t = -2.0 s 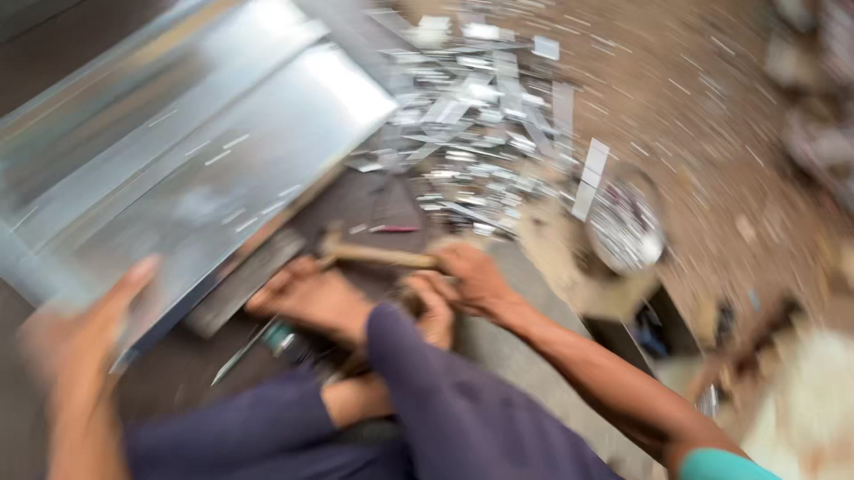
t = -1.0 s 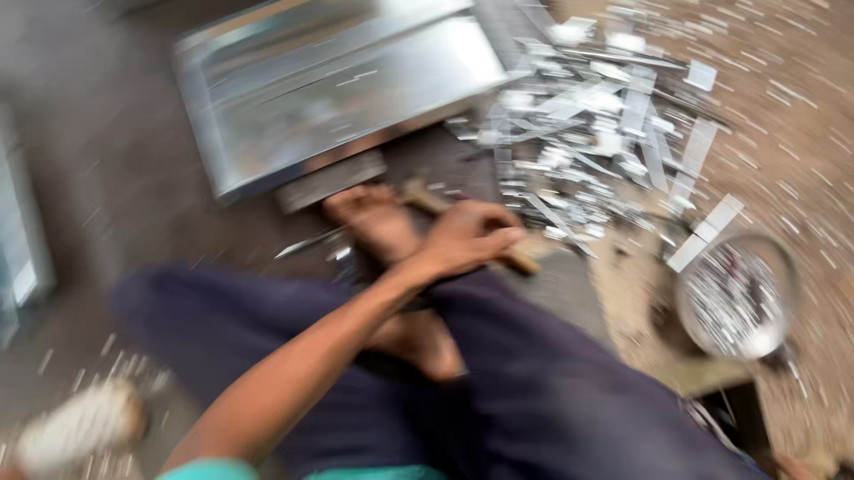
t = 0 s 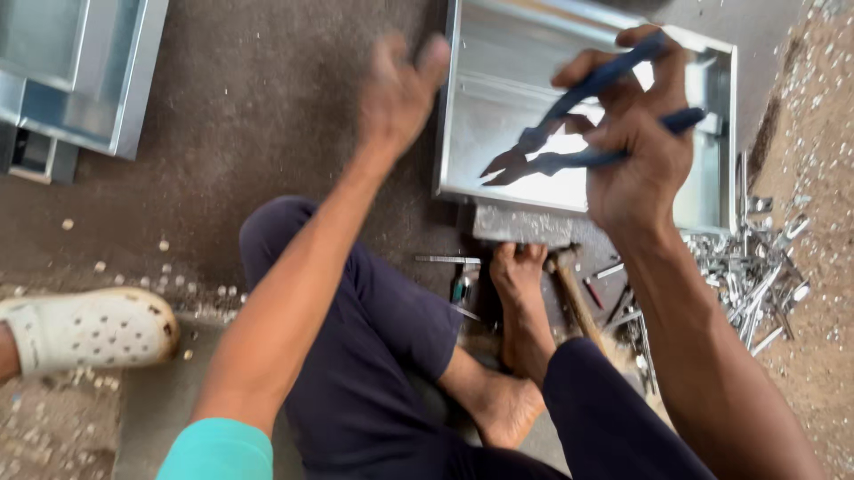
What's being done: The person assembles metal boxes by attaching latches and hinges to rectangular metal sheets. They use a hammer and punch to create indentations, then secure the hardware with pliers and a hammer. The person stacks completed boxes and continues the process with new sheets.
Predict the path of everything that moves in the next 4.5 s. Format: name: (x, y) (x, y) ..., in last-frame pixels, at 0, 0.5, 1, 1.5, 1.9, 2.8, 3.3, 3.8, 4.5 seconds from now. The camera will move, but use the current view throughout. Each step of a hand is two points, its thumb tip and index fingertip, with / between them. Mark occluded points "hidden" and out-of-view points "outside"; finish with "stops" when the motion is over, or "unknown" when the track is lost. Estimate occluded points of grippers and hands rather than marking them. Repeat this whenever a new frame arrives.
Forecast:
galvanized metal box lid with inner rib: (587, 120) (577, 101) (571, 103) (573, 94) (582, 93) (635, 249) (577, 145) (575, 137) (562, 165)
blue-handled pliers: (580, 127) (527, 103) (505, 159) (503, 115) (632, 200) (639, 281) (641, 311) (641, 311) hidden
steel sliding bolt latch: (456, 269) (456, 269) (456, 269) (456, 269) (456, 269) (456, 269) (456, 269) (450, 273) (689, 260)
left hand: (451, 54)/(415, 43) (468, 91)/(460, 95) (469, 81)/(458, 106) (473, 85)/(459, 105) (467, 79)/(440, 67) (485, 161)/(491, 161) (498, 264)/(509, 246) (481, 290)/(492, 269) (569, 253)/(597, 241)
right hand: (604, 137)/(627, 40) (535, 110)/(546, 21) (514, 163)/(517, 125) (505, 96)/(515, 67) (665, 244)/(678, 180) (631, 321)/(639, 264) (711, 166)/(672, 169) (670, 167)/(669, 150) (668, 196)/(664, 182)

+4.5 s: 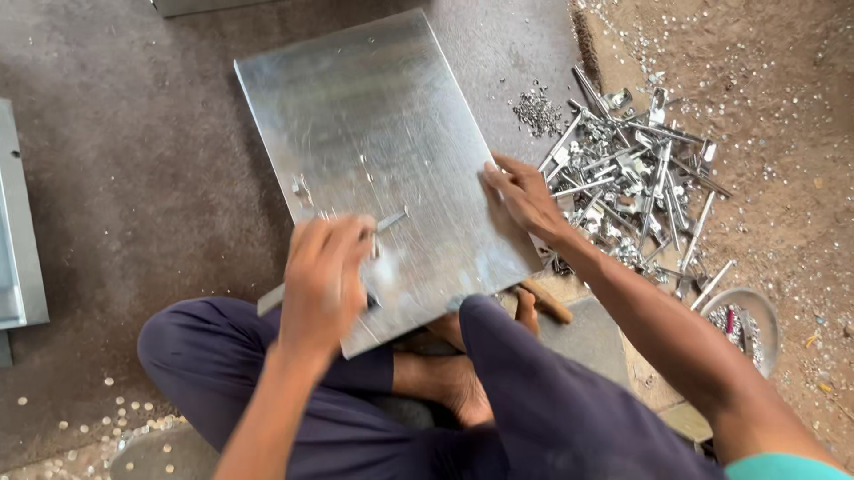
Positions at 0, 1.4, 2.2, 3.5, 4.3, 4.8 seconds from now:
galvanized metal box lid with inner rib: (390, 180) (376, 185) (376, 185) (376, 185) (541, 105) (366, 148)
steel sliding bolt latch: (374, 233) (317, 181) (321, 180) (323, 190) (366, 222) (397, 245)
left hand: (365, 257)/(375, 239) (353, 192)/(353, 187) (367, 194)/(362, 184) (348, 200)/(337, 175) (494, 313)/(506, 159) (328, 261)/(347, 232)
right hand: (493, 162)/(494, 150) (395, 158)/(397, 157) (372, 148)/(374, 145) (380, 189)/(379, 167) (542, 166)/(531, 137) (421, 173)/(390, 165)

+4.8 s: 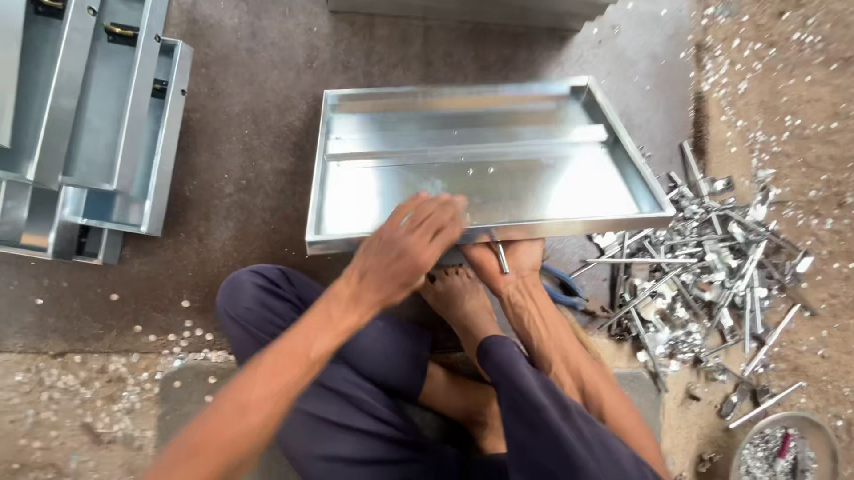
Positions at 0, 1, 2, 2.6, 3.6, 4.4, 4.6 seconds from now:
galvanized metal box lid with inner rib: (480, 163) (423, 117) (422, 168) (445, 171) (437, 160) (486, 169) (494, 172)
small wooden-handled hammer: hidden hidden (563, 337) (521, 230) (504, 221) (598, 187) (599, 188)
steel sliding bolt latch: (499, 253) (446, 202) (459, 277) (467, 271) (460, 270) (497, 276) (504, 281)
rectangular iron anvil block: (445, 234) (471, 224) hidden hidden hidden hidden hidden
left hand: (432, 251)/(458, 231) (391, 138)/(421, 128) (425, 219)/(441, 214) (426, 215)/(443, 211) (423, 209)/(439, 206) (458, 233)/(467, 235) (462, 230)/(477, 230)
right hand: (521, 196)/(496, 183) (451, 214)/(484, 194) (605, 407)/(621, 400) (546, 296)/(539, 303) (540, 282)/(540, 287) (573, 254)/(588, 254) (575, 252)/(591, 254)

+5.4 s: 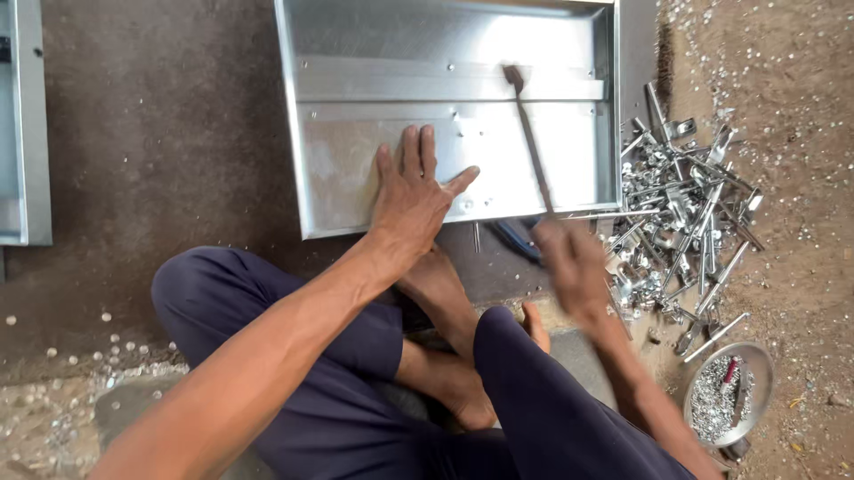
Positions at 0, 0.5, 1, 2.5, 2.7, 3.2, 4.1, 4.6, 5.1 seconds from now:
galvanized metal box lid with inner rib: (454, 107) (465, 103) (461, 87) outside hidden outside outside outside outside
small wooden-handled hammer: (534, 153) (573, 145) (597, 179) (536, 254) stops
steel sliding bolt latch: (478, 237) (478, 237) (478, 237) (642, 328) outside outside hidden hidden hidden
left hand: (432, 212)/(480, 160) (430, 202)/(480, 159) (427, 193)/(478, 153) (572, 288)/(473, 168) outside outside (137, 407)/(139, 411) (129, 337)/(118, 315) outside
right hand: (546, 221)/(545, 242) (549, 233)/(537, 252) (516, 267)/(511, 258) (460, 257)/(445, 232) (413, 256)/(391, 233) (456, 248)/(436, 221) (132, 434)/(120, 419) (203, 185)/(190, 165) (452, 240)/(443, 222)

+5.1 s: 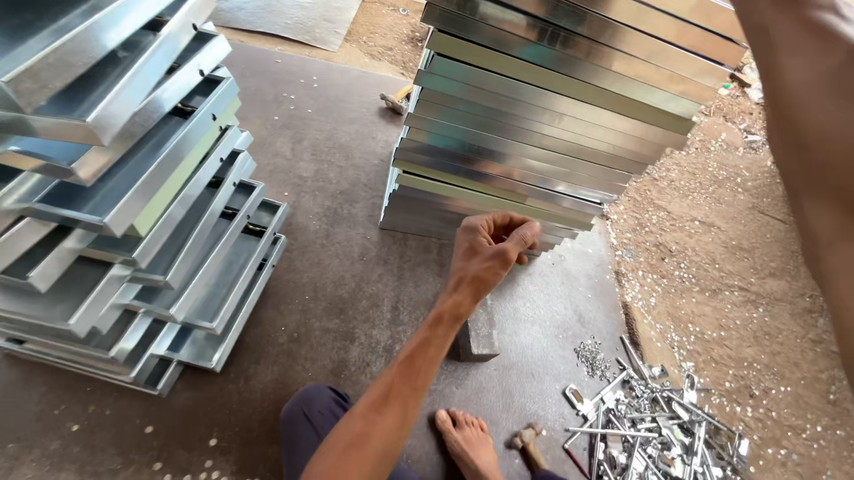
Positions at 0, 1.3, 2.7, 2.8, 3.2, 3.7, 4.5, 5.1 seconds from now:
plain shiny metal box lid: hidden (526, 309) (469, 341) (447, 340) (457, 343) stops
small steel latch brackets: hidden hidden hidden hidden hidden hidden outside (576, 463)
left hand: (538, 233)/(539, 233) (514, 413)/(506, 391) (395, 408)/(389, 407) (396, 410)/(392, 408) (524, 465)/(521, 457) outside outside (589, 471)/(590, 451)
right hand: (450, 431)/(442, 412) (513, 354)/(515, 345) (534, 415)/(532, 417) (534, 411)/(535, 415) outside outside outside outside

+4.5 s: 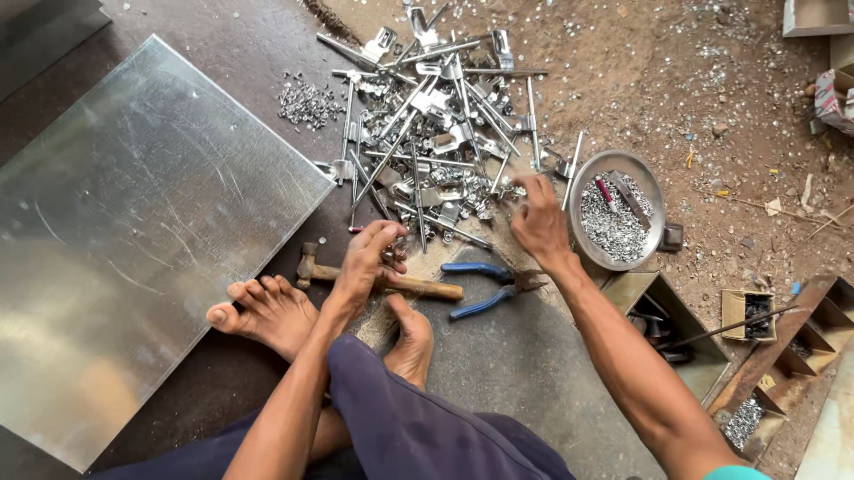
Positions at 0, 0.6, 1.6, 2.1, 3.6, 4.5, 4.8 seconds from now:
small wooden-handled hammer: (380, 280) (380, 280) (401, 273) (447, 294) hidden hidden hidden
steel sliding bolt latch: hidden hidden hidden hidden (115, 251) (184, 336) (187, 307)
small steel latch brackets: (395, 248) (337, 262) (344, 250) (342, 231) (69, 331) (112, 282) (165, 283)
left hand: (398, 240)/(401, 234) (353, 257)/(343, 234) (348, 245)/(329, 240) (351, 231)/(350, 225) (74, 340)/(52, 319) (82, 289)/(97, 276) (93, 297)/(76, 281)
right hand: (514, 202)/(508, 186) (377, 251)/(376, 241) (406, 290)/(404, 268) (458, 295)/(456, 278) (135, 283)/(163, 290) (210, 311)/(221, 322) (203, 285)/(212, 299)

